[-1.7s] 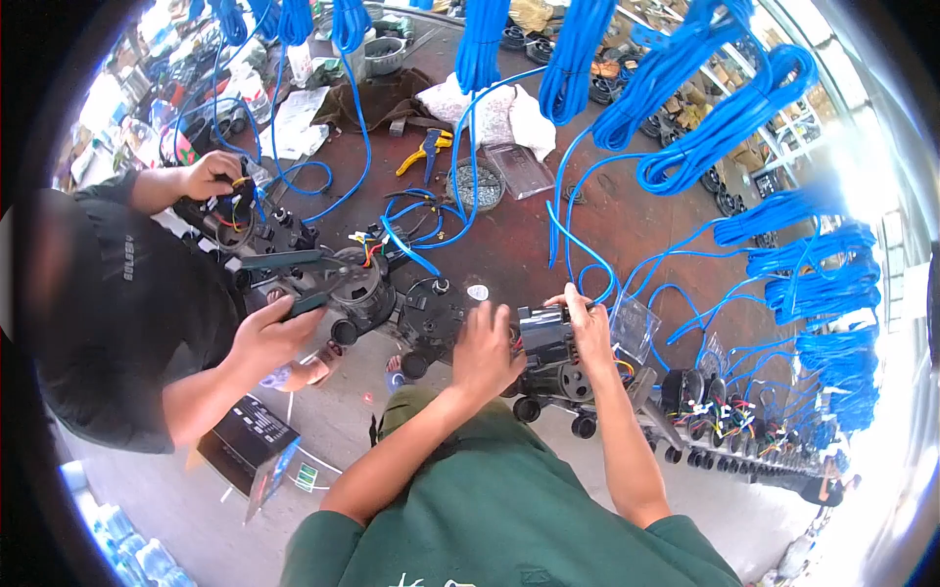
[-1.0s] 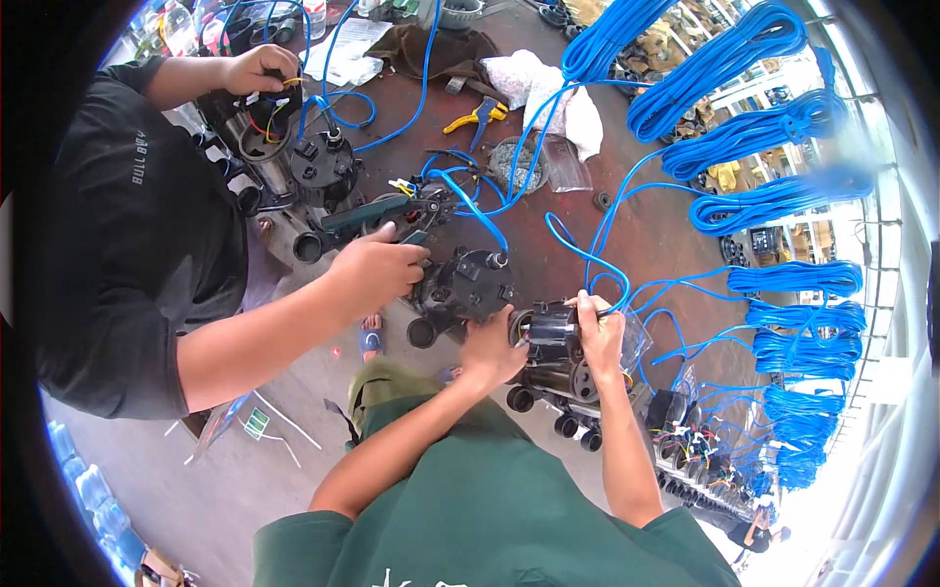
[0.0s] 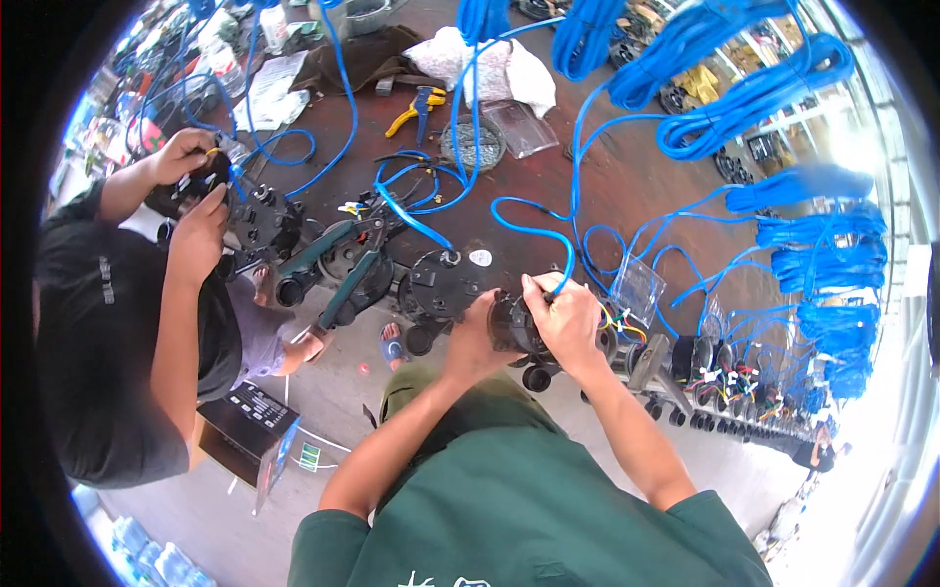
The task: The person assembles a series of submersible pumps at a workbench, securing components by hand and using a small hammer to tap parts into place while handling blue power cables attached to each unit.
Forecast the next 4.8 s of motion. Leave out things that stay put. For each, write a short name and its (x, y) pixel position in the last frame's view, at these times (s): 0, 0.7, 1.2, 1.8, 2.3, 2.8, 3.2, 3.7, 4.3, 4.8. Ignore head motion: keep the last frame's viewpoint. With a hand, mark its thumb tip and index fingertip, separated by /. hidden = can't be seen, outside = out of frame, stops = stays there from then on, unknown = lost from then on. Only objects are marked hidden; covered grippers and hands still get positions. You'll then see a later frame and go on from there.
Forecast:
black pump cap with blue cable: (523, 321) (491, 322) (499, 329) (490, 335) (493, 336) (530, 328) (525, 332) (523, 331) (522, 331) (538, 327)
small steel hammer: (652, 365) (652, 365) (652, 365) (652, 365) (652, 365) (652, 365) (634, 374) (585, 372) (592, 363) (593, 347)
left hand: (519, 352)/(496, 288) (481, 355)/(463, 320) (486, 372)/(482, 372) (473, 365)/(463, 369) (469, 367)/(455, 371) (534, 338)/(520, 291) (534, 337)/(522, 296) (535, 335)/(522, 299) (532, 338)/(523, 302) (548, 359)/(538, 292)
right hand: (526, 281)/(531, 285) (500, 295)/(500, 292) (509, 301)/(510, 299) (513, 296)/(516, 299) (516, 293)/(520, 295) (564, 317)/(564, 282) (651, 404)/(660, 381) (573, 395)/(571, 401) (582, 385)/(596, 371) (589, 377)/(597, 364)

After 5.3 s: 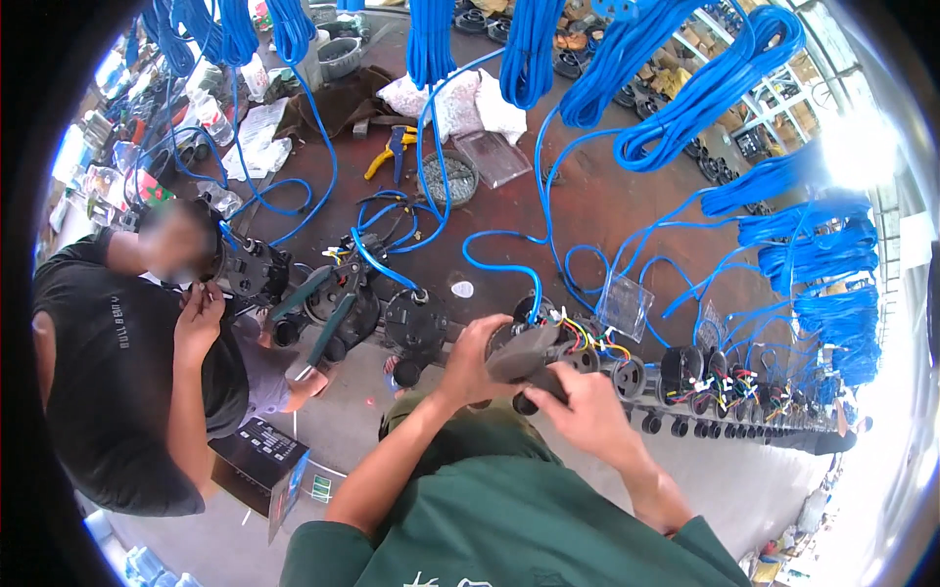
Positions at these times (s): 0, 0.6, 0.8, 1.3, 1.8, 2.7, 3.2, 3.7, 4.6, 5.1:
black pump cap with blue cable: (513, 346) (512, 354) (513, 354) (517, 355) (511, 353) (469, 366) (484, 365) (480, 373) stops
small steel hammer: (527, 355) (599, 357) (527, 345) (557, 355) (532, 339) (582, 386) (572, 409) (537, 453) (512, 450) (517, 460)
left hand: (521, 384)/(509, 319) (520, 382)/(505, 321) (524, 382)/(511, 319) (522, 384)/(510, 321) (521, 383)/(507, 320) (475, 417)/(458, 400) (493, 406)/(498, 384) (479, 419)/(472, 408) (471, 399)/(475, 379) (481, 403)/(476, 395)
right hand: (532, 393)/(544, 379) (571, 377)/(574, 358) (525, 375)/(543, 360) (562, 391)/(577, 388) (539, 378)/(549, 369) (571, 411)/(571, 417) (558, 434)/(564, 433) (533, 457)/(542, 450) (524, 447)/(536, 437) (527, 457)/(538, 448)

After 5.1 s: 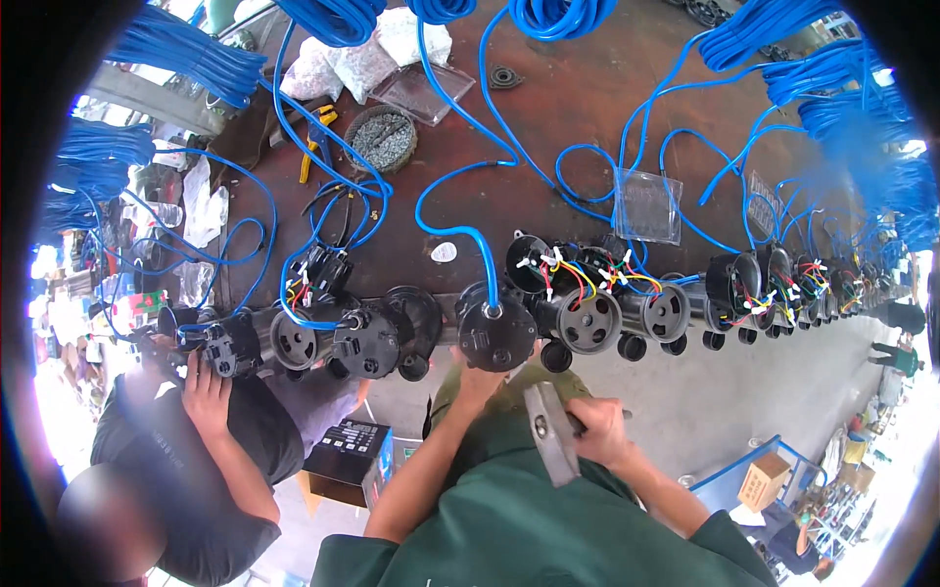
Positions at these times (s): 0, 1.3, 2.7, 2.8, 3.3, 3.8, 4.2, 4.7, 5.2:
black pump cap with blue cable: (529, 261) (529, 261) hidden hidden (599, 232) (629, 264) (611, 251) (644, 248) (645, 273)
small steel hammer: (552, 433) (626, 346) (667, 309) (674, 316) stops
left hand: (515, 361)/(508, 353) (506, 383)/(498, 370) (525, 229)/(517, 224) (509, 229)/(503, 226) (585, 214)/(597, 196) (613, 282)/(545, 230) (634, 279)/(577, 227) (589, 279)/(595, 296) (638, 300)/(619, 307)
right hand: (563, 428)/(572, 418) (600, 377)/(608, 385) (693, 316)/(700, 284) (692, 325)/(704, 289) (647, 202)/(632, 215) (637, 168)/(615, 181) (615, 175)/(585, 182) (635, 194)/(610, 206) (627, 216)/(614, 234)

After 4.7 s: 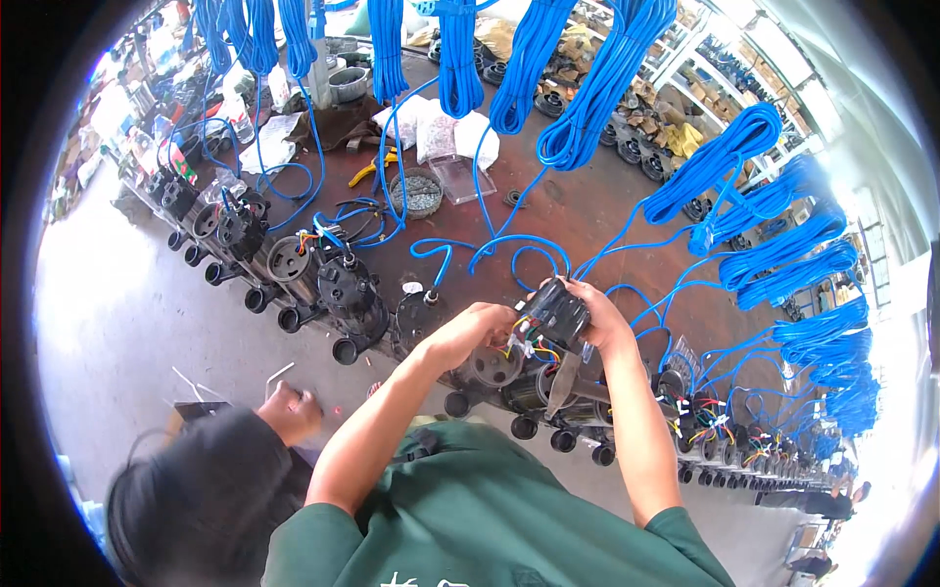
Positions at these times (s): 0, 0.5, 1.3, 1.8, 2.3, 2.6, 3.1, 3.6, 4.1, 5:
black pump cap with blue cable: (555, 313) (550, 331) (532, 353) (535, 353) (523, 350) (505, 350) (502, 361) (472, 371) (490, 363) (490, 371)
small steel hammer: (564, 382) (564, 382) (564, 382) (564, 382) (564, 382) (564, 382) (564, 382) (564, 382) (564, 382) (538, 422)
left hand: (509, 318)/(509, 336) (539, 354)/(524, 360) (520, 384)/(504, 352) (507, 381)/(507, 360) (501, 387)/(499, 362) (472, 404)/(486, 382) (468, 416)/(446, 372) (462, 422)/(441, 404) (497, 368)/(489, 331) (498, 370)/(490, 336)
right hand: (562, 280)/(543, 286) (550, 286)/(538, 300) (541, 312)/(534, 319) (551, 312)/(543, 319) (546, 310)/(537, 316) (523, 316)/(517, 320) (508, 330)/(506, 330) (495, 333)/(498, 327) (542, 361)/(531, 320) (541, 437)/(534, 448)

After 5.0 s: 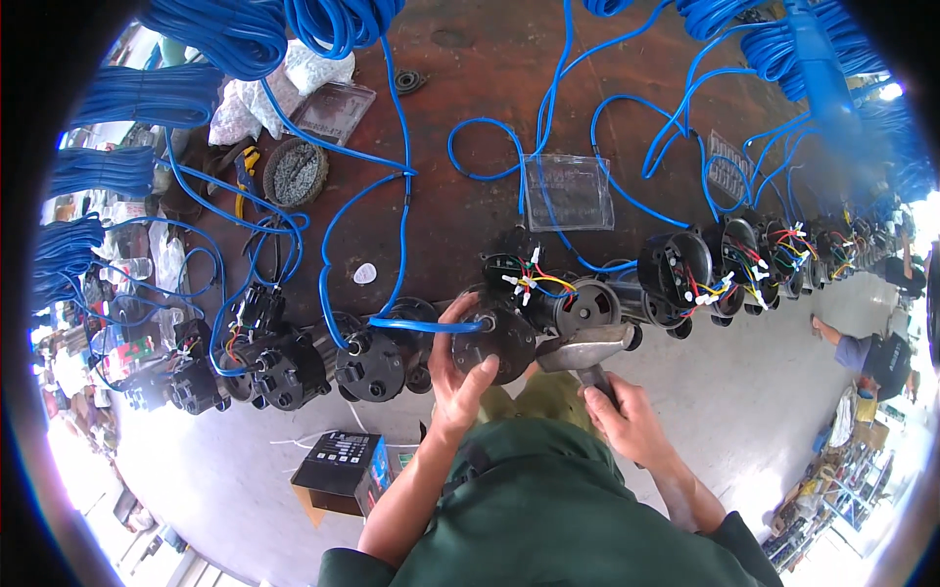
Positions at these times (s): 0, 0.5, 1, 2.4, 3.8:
black pump cap with blue cable: (492, 343) (493, 343) (492, 340) (509, 317) (502, 326)
small steel hammer: (585, 349) (582, 348) (576, 346) (569, 311) (502, 323)
left hand: (494, 361)/(468, 297) (496, 357)/(468, 296) (496, 355)/(474, 300) (534, 350)/(480, 288) (529, 358)/(477, 290)
right hand: (591, 391)/(589, 401) (586, 389)/(592, 400) (588, 385)/(597, 379) (585, 373)/(606, 358) (530, 381)/(555, 363)

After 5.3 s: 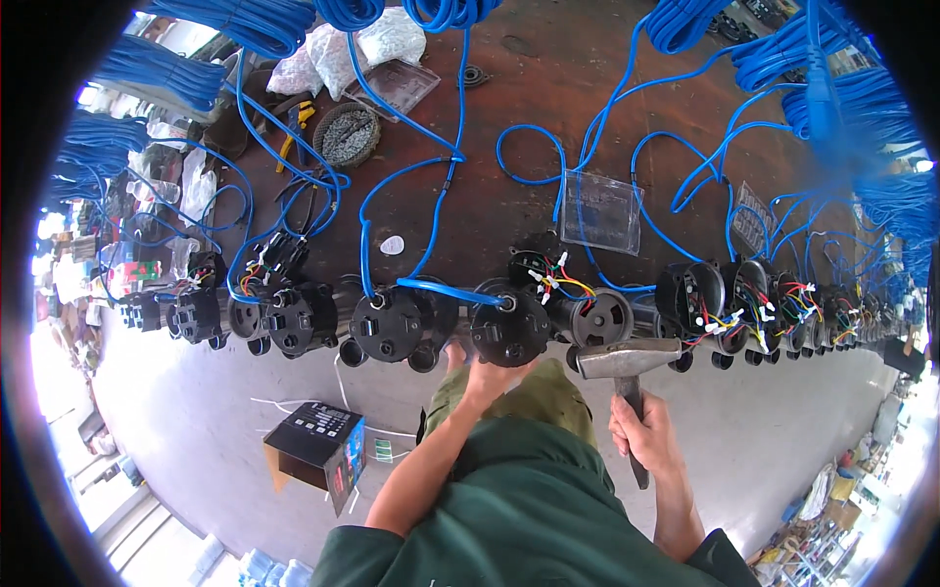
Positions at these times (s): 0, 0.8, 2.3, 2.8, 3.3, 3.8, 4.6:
black pump cap with blue cable: (510, 329) (495, 332) (508, 309) (510, 300) (510, 300) hidden hidden
small steel hammer: (627, 360) (699, 347) (547, 399) (509, 321) (278, 381) (234, 322) (193, 325)
black pump cap with blue cable: (207, 270) (207, 270) (207, 270) (207, 270) (207, 270) (222, 268) (170, 276)
left hand: (530, 363)/(534, 341) (505, 349)/(515, 331) (510, 369)/(481, 328) (506, 377)/(487, 345) (169, 333)/(176, 337) (208, 249)/(211, 234) (166, 265)/(174, 254)
right hand: (615, 399)/(616, 417) (676, 383)/(657, 414) (555, 436)/(567, 388) (528, 376)/(538, 364) (295, 415)/(299, 394) (273, 328)/(267, 321) (147, 257)/(173, 258)

